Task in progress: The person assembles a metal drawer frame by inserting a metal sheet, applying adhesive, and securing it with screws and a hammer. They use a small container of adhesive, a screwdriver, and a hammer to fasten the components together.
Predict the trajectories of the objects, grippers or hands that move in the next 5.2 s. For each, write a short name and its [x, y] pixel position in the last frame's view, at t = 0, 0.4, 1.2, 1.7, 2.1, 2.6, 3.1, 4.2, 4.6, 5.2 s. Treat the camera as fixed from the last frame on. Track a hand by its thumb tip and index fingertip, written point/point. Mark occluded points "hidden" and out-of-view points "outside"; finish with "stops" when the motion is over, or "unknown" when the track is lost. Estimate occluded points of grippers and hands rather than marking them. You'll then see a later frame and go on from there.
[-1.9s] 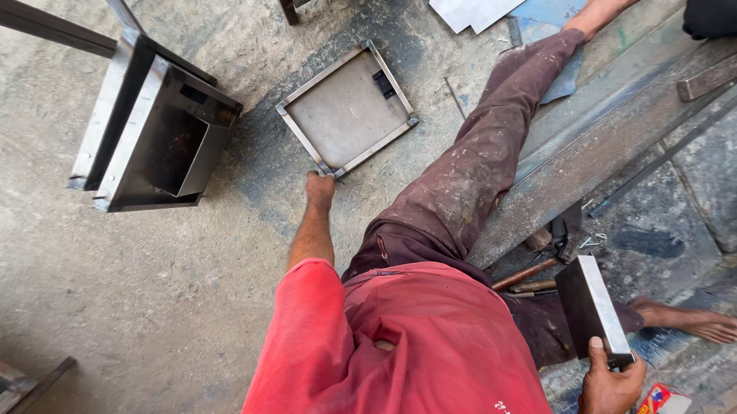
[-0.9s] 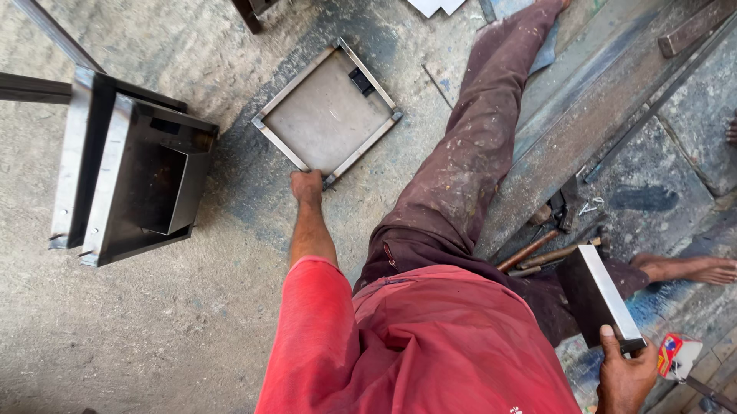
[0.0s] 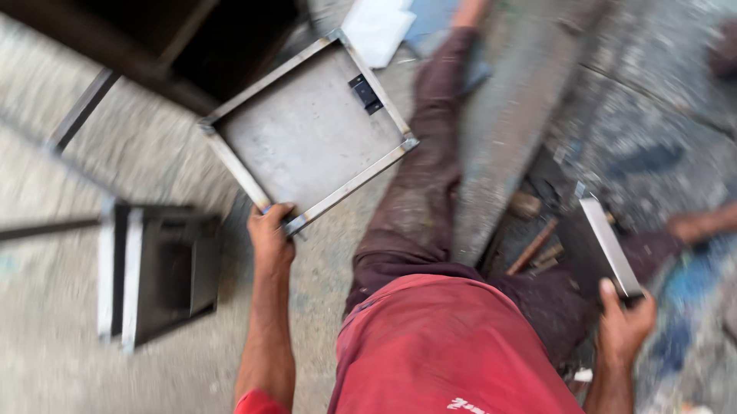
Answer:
square metal door panel with black lock: [309, 132] [452, 120] [503, 143] [519, 142] [536, 143] [536, 143] [536, 143] [519, 150] [523, 151] [517, 140]
folded metal sheet pocket: [599, 247] [633, 267] [615, 230] [602, 203] [518, 147] [516, 150] [506, 168] [506, 164] [506, 164] [493, 164]
left hand: [289, 203]/[281, 196] [392, 161]/[389, 150] [453, 147]/[452, 141] [479, 141]/[459, 117] [510, 131]/[500, 123] [525, 150]/[528, 131] [511, 166]/[513, 145] [463, 157]/[447, 107] [462, 139]/[451, 106] [492, 197]/[531, 158]
right hand: [606, 283]/[624, 285] [627, 306]/[654, 309] [620, 283]/[629, 276] [584, 260]/[604, 254] [495, 226]/[514, 207] [544, 244]/[550, 238] [552, 207]/[566, 201] [533, 197]/[533, 198] [535, 198]/[533, 199] [530, 203]/[530, 201]

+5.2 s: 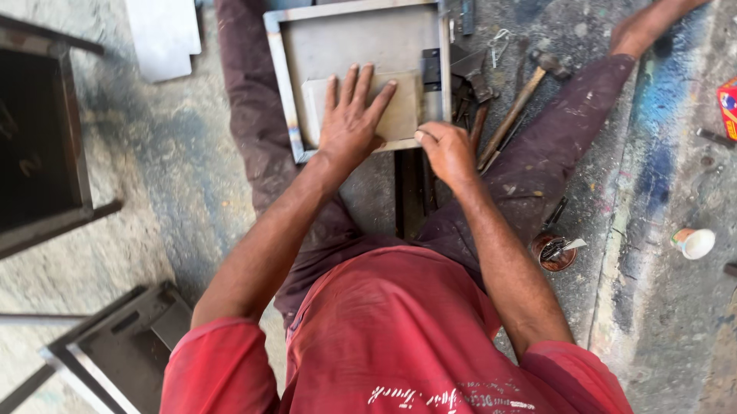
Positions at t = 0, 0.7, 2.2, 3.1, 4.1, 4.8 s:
left hand: [380, 145]/[393, 83] [377, 149]/[388, 86] [372, 150]/[382, 88] [376, 143]/[389, 89] [377, 137]/[388, 86] [377, 136]/[379, 115]
right hand: [418, 133]/[420, 129] [417, 136]/[421, 134] [413, 136]/[415, 135] [527, 175]/[529, 168] stops

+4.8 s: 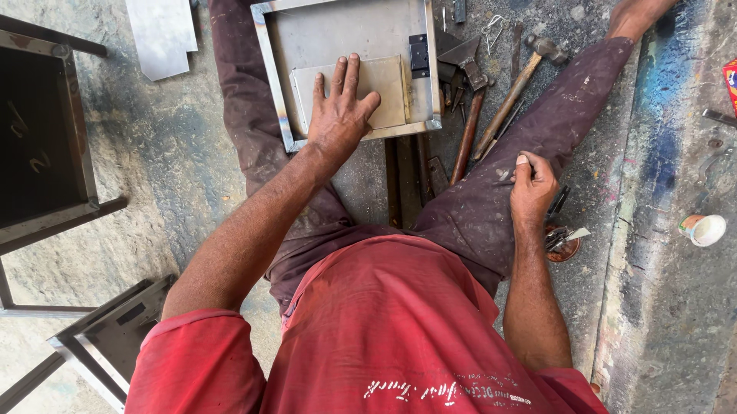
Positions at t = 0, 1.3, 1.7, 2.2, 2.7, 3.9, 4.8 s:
left hand: [368, 125]/[369, 104] [387, 145]/[376, 95] [373, 130]/[377, 92] [384, 137]/[380, 91] [383, 133]/[381, 93] [381, 144]/[373, 101] [372, 148]/[363, 106]

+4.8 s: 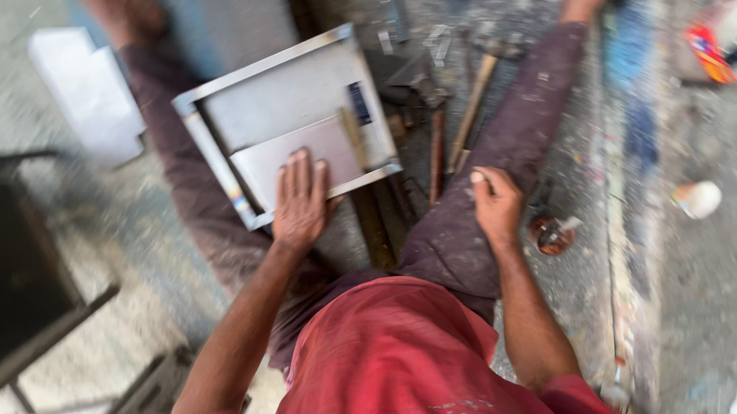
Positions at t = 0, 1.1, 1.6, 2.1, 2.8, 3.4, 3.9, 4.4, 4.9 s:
small paper cup: [697, 199] [700, 196] hidden hidden [341, 250] [335, 254] stops
small metal handle: [698, 83] [698, 83] [698, 83] [698, 83] [698, 83] [698, 83] [698, 83] [698, 83] [582, 101]
right hand: [477, 176]/[477, 169] [674, 190]/outside unknown

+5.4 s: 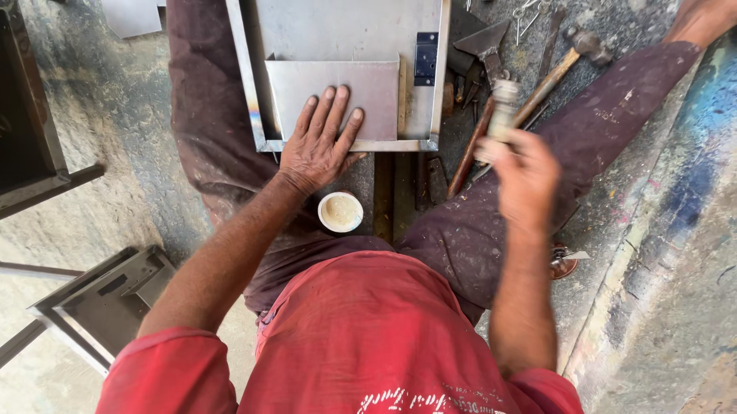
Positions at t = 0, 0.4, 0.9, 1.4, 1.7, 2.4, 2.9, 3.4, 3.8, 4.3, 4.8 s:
small metal handle: [502, 112] [425, 73] [407, 76] [408, 79] [408, 79] [407, 73] [407, 64] [407, 69] [408, 60] stops
right hand: [497, 147]/[500, 134] [428, 99]/[429, 90] [409, 89]/[404, 89] [434, 96]/[442, 68] [415, 109]/[425, 50] [411, 96]/[409, 58] [414, 86]/[415, 48] [412, 86]/[414, 33] [418, 90]/[425, 28] [418, 93]/[421, 33] [415, 84]/[413, 37]

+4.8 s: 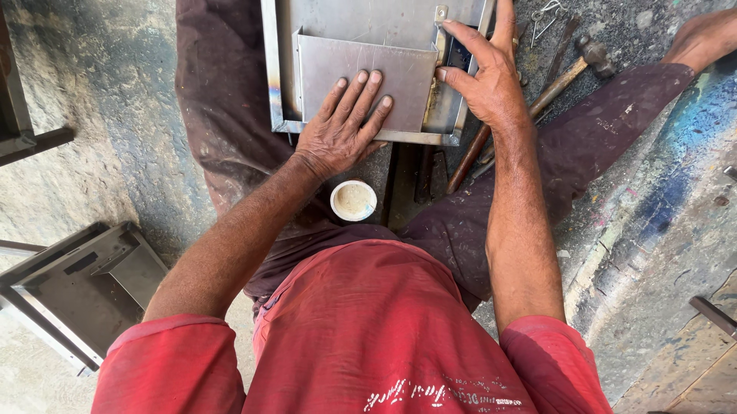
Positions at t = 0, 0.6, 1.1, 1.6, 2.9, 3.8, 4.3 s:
right hand: [438, 76]/[445, 28] [438, 75]/[443, 31] [436, 77]/[446, 26] [489, 125]/[497, 106] [377, 212]/[378, 204] [380, 213]/[382, 210] [374, 216]/[375, 211]

